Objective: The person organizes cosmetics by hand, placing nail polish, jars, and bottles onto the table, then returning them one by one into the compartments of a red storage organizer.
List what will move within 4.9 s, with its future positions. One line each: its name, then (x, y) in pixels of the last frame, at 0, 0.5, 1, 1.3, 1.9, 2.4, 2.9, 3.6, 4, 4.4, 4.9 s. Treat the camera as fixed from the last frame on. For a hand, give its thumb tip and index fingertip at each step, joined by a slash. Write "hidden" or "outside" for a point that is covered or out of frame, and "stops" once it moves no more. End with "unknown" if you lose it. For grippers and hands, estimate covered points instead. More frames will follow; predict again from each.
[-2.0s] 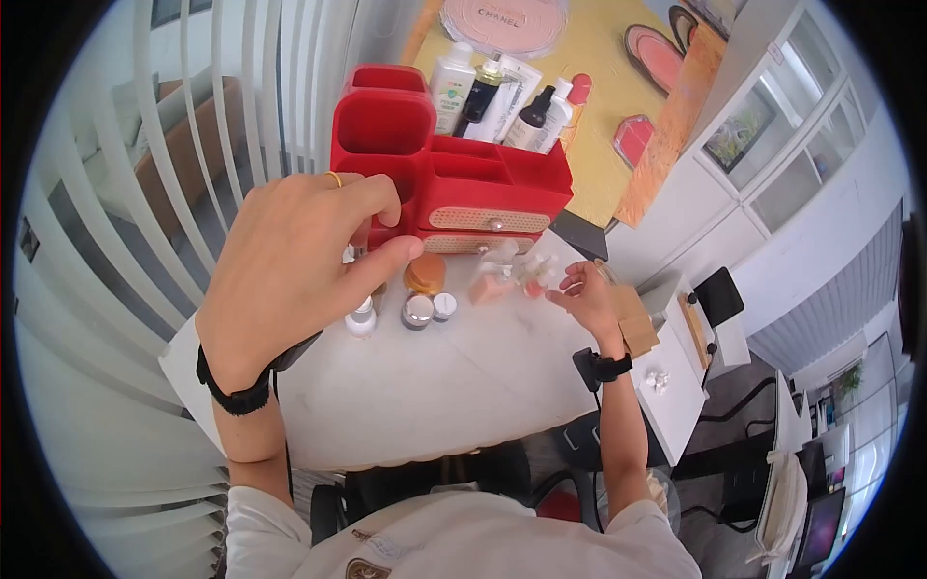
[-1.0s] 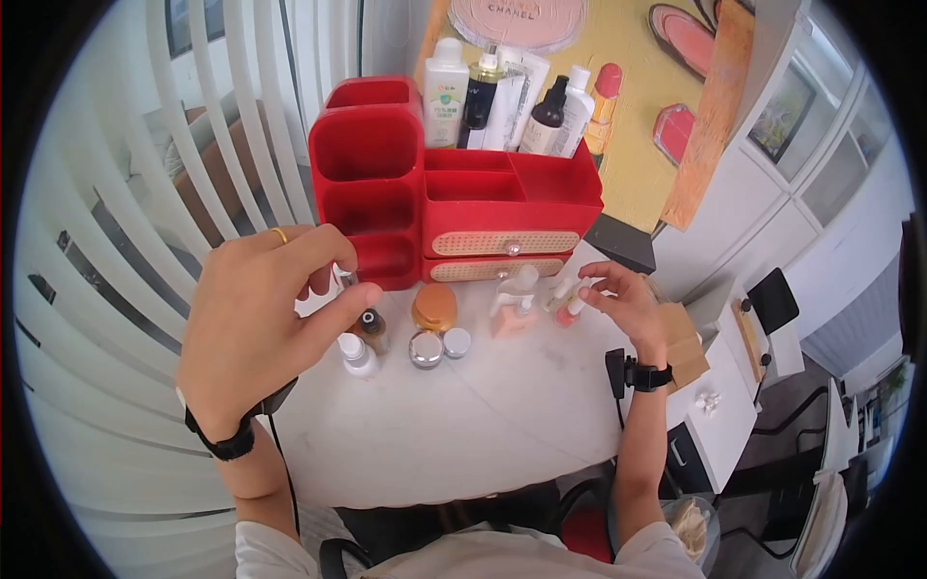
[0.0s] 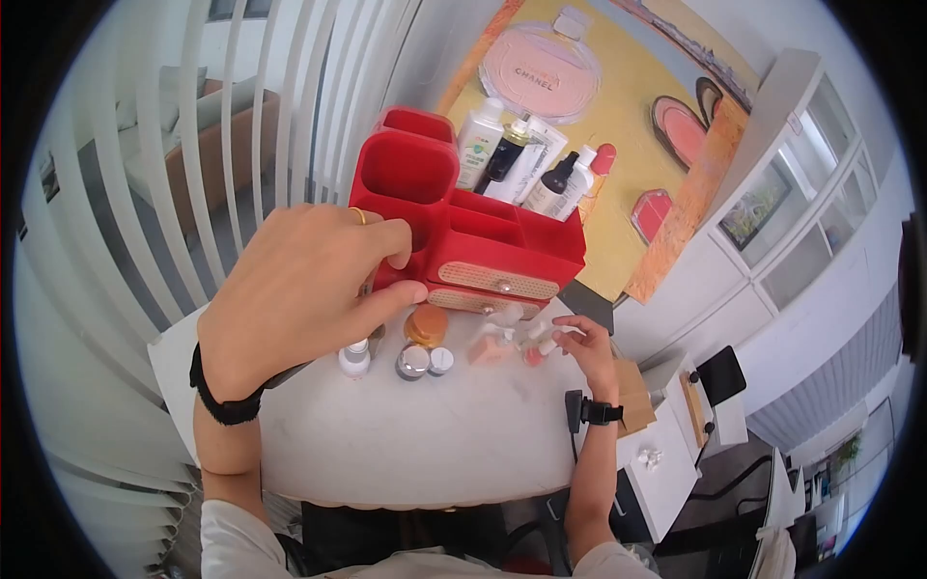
left hand: (405, 287)/(380, 267) (424, 266)/(405, 259) (408, 260)/(393, 252) (419, 267)/(402, 258) (425, 283)/(401, 264) (424, 291)/(406, 274) (422, 281)/(404, 267) (424, 296)/(407, 269) (424, 296)/(406, 269) (410, 287)/(393, 264) (409, 299)/(388, 271)
right hand: (554, 334)/(555, 323) (559, 333)/(566, 324) (557, 339)/(562, 332) (556, 337)/(560, 333) (553, 337)/(557, 336) (554, 337)/(556, 337) (549, 348)/(555, 340) (550, 345)/(555, 340) (549, 345)/(554, 339) (617, 279)/(618, 273) (571, 192)/(575, 186)

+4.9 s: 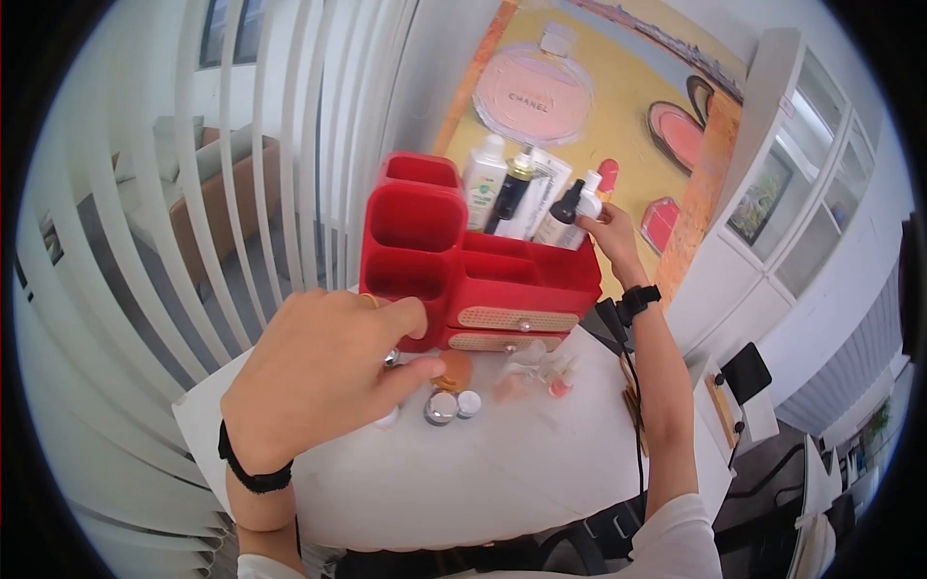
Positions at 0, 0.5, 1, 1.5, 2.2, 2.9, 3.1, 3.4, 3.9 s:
white lotion bottle: (582, 213) (588, 204) (616, 175) (615, 272) (539, 341) (540, 345) (536, 343) (530, 329) (542, 326)
left hand: (434, 366)/(409, 340) (436, 365)/(406, 342) (440, 364)/(417, 338) (487, 368)/(479, 338) (514, 353)/(498, 326) (513, 356)/(499, 321) (514, 358)/(498, 322) (508, 344)/(492, 309) (513, 359)/(501, 323)
right hand: (580, 220)/(583, 213) (589, 205)/(596, 204) (627, 173)/(632, 168) (636, 270)/(632, 248) (548, 347)/(530, 302) (557, 346)/(532, 304) (553, 348)/(528, 306) (538, 363)/(516, 325) (553, 357)/(532, 319)

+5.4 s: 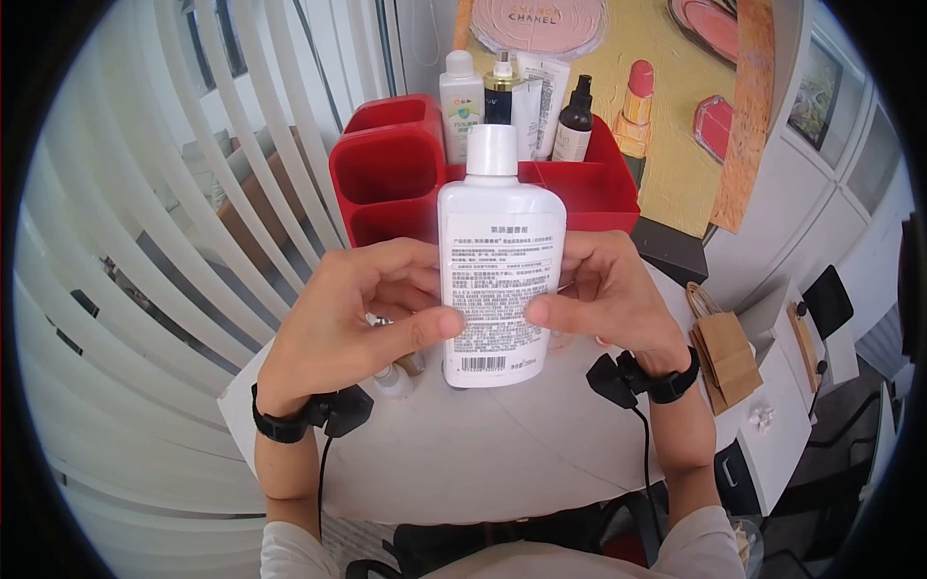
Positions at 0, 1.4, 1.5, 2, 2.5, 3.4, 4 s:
right hand: (524, 312)/(503, 260) (524, 311)/(502, 259) (524, 311)/(502, 259) (524, 312)/(499, 259) (538, 298)/(506, 266) unknown

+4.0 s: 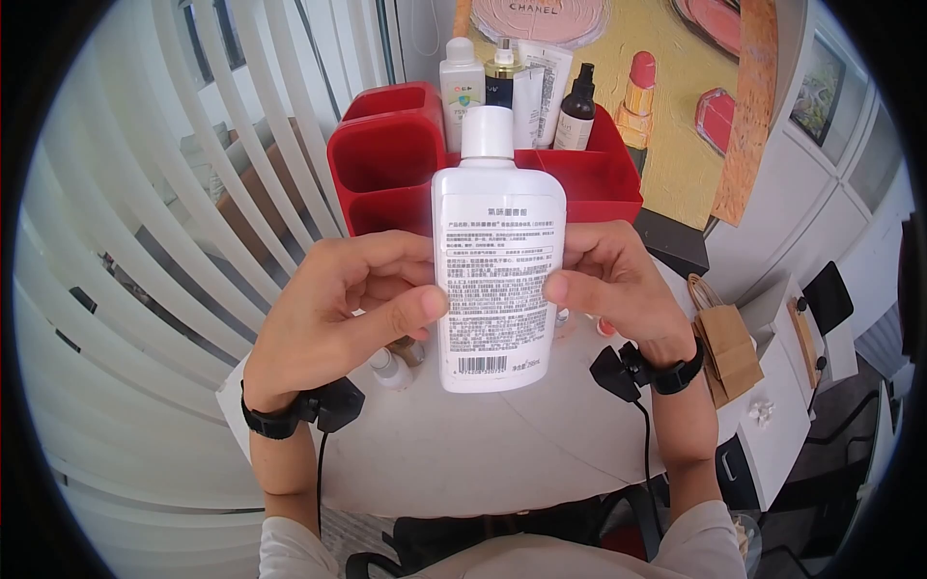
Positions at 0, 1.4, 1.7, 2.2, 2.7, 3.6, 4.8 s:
white lotion bottle: (495, 266) (499, 260) (493, 218) (464, 256) (622, 152) (619, 72) (592, 102)
left hand: (442, 299)/(451, 264) (452, 300)/(460, 259) (470, 282)/(434, 219) (505, 299)/(469, 195) (477, 316)/(411, 162) (422, 339)/(412, 311) (444, 363)/(438, 328)
right hand: (543, 289)/(509, 262) (536, 288)/(512, 255) (515, 265)/(509, 233) (532, 261)/(530, 199) (656, 141)/(659, 119) (626, 51)/(643, 55) (591, 94)/(597, 74)

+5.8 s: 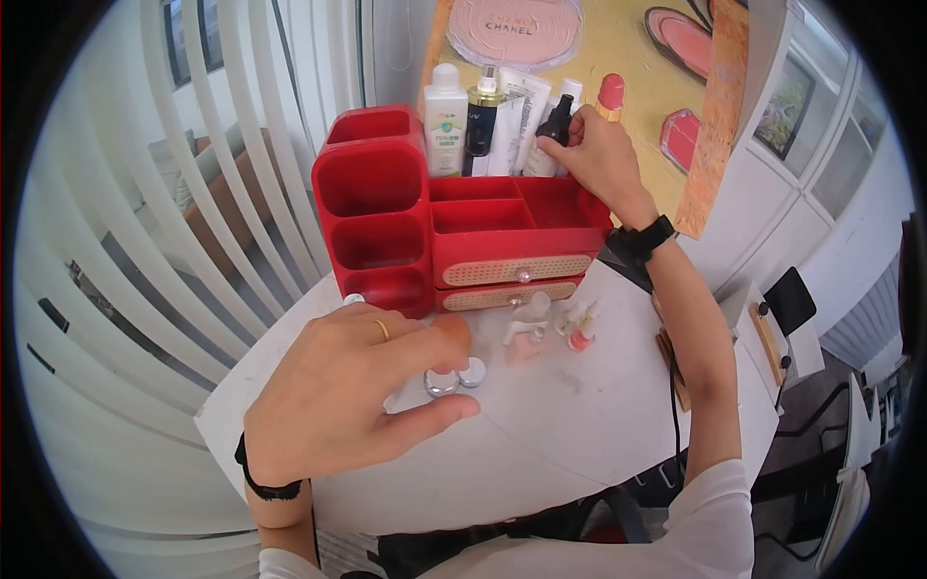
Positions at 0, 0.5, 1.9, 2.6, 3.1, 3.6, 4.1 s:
shiny silver bottle: (366, 330) (366, 330) (366, 330) (366, 330) (366, 330) (357, 324) (365, 203)
left hand: (453, 407)/(446, 372) (469, 410)/(461, 374) (444, 419)/(433, 389) (371, 370)/(364, 359) (315, 346)/(315, 336) (281, 333)/(282, 316) (291, 344)/(288, 322)
right hand: (540, 145)/(577, 136) (542, 149)/(572, 131) (584, 159)/(569, 122) (574, 297)/(569, 282) (459, 348)/(446, 321) (353, 329)/(350, 281) (390, 155)/(429, 78)

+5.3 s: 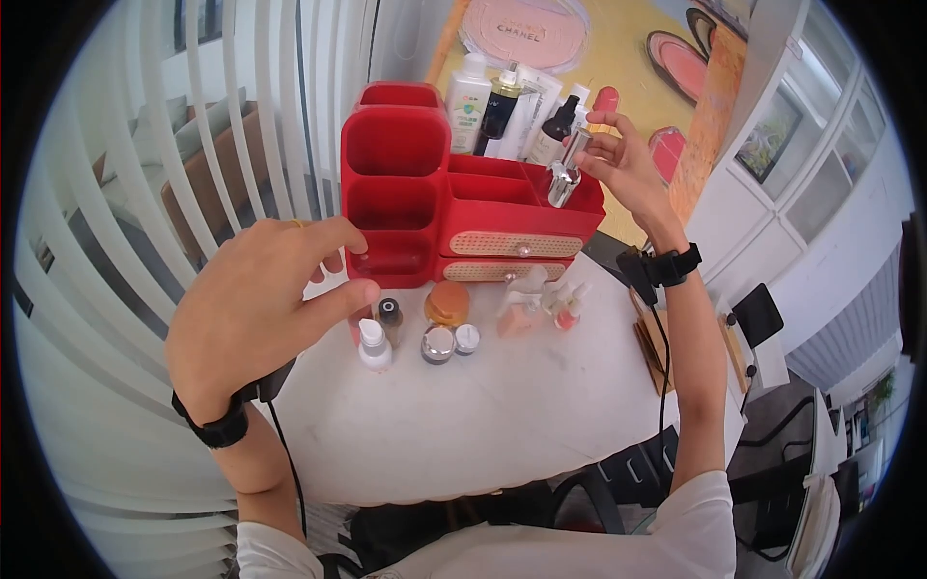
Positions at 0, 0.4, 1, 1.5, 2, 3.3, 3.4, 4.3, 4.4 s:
amber jar with orange lid: (448, 304) (448, 304) (443, 296) (637, 169) (583, 183) stops
frosted clear bottle: (526, 288) (526, 288) (526, 288) (526, 288) (526, 288) (526, 288) (526, 288) (615, 222) (636, 192)
left hand: (371, 290)/(348, 254) (367, 279)/(347, 254) (374, 294)/(351, 257) (370, 297)/(351, 255) (378, 297)/(361, 257) (388, 310)/(370, 262) (384, 310)/(367, 262) stops
right hand: (578, 157)/(590, 120) (550, 238)/(550, 221) (445, 300)/(454, 274) (643, 158)/(656, 134) (587, 180)/(593, 160) (589, 163)/(596, 158) (605, 165)/(606, 163) (640, 196)/(653, 170) (659, 171)/(671, 147)

